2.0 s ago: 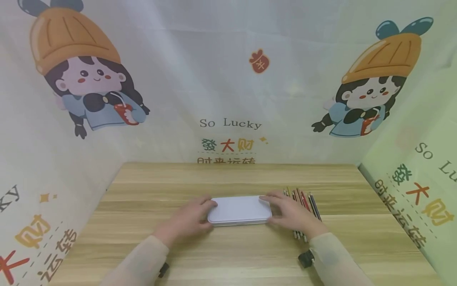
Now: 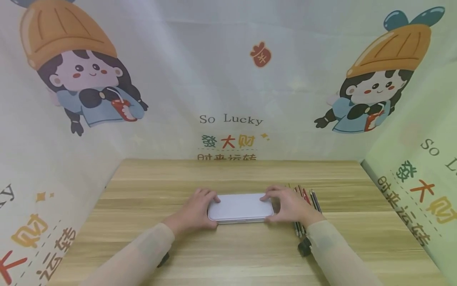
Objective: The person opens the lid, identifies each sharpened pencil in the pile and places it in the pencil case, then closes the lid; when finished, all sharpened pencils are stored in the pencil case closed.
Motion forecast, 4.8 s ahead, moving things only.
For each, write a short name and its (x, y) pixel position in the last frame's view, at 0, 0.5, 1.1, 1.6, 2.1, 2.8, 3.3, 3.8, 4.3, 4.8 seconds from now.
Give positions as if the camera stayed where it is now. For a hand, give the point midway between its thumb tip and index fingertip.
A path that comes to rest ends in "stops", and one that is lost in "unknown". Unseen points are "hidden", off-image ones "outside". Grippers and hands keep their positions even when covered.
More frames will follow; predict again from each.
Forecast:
white pencil case with hinged lid: (241, 207) (240, 207) (241, 208) (241, 207) (241, 207) (240, 207) (241, 206) (240, 205) (240, 201) (239, 197)
right hand: (256, 205) (256, 205) (256, 205) (256, 205) (256, 203) (256, 203) (256, 196) (257, 188) (262, 178) (261, 177)

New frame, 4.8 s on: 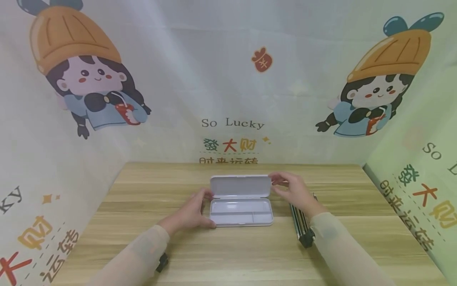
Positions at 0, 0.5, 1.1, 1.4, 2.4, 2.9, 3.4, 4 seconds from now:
right hand: (262, 180) (259, 179) (260, 179) (260, 179) (281, 191) (293, 196) (303, 203) (308, 206)

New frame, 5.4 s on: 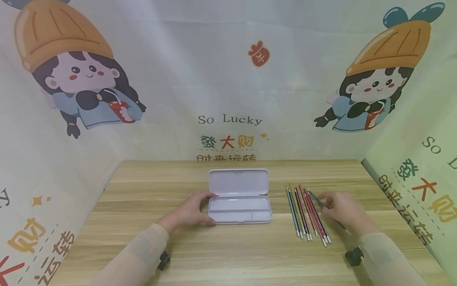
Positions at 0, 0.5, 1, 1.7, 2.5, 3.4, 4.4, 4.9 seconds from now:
dark blue striped pencil: (328, 211) (319, 212) (298, 209) (277, 206) (250, 202) (240, 205) stops
right hand: (309, 200) (298, 201) (282, 203) (261, 200) (239, 199) (229, 201) (252, 198) (270, 199)

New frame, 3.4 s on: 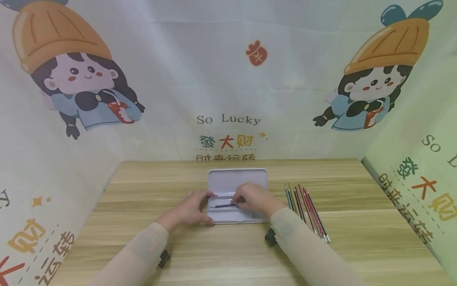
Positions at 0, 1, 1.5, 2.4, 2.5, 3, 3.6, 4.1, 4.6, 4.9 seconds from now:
right hand: (229, 200) (251, 198) (270, 198) (298, 201) (300, 201) (303, 203) (303, 204) (303, 204) (306, 203) (302, 201)

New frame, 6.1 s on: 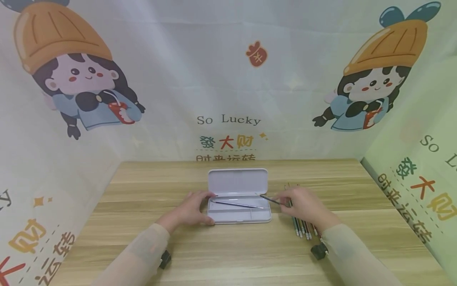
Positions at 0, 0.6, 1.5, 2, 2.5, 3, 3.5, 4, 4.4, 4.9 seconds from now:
black striped pencil: (285, 205) (264, 200) (242, 201) (239, 206) stops
right hand: (269, 199) (250, 196) (231, 197) (230, 199) (241, 196) (257, 197) (271, 199) (286, 200) (293, 202) (297, 205)

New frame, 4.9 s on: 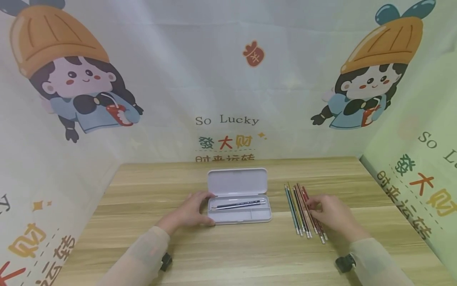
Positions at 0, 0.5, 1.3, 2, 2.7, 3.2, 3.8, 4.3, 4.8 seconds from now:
pinkish-red striped pencil: (314, 215) (315, 215) (317, 216) (320, 215) (302, 209) (286, 208) (271, 207) (260, 203) (248, 201)
right hand: (297, 204) (298, 203) (299, 205) (302, 205) (288, 203) (271, 203) (256, 201) (246, 198) (235, 197)

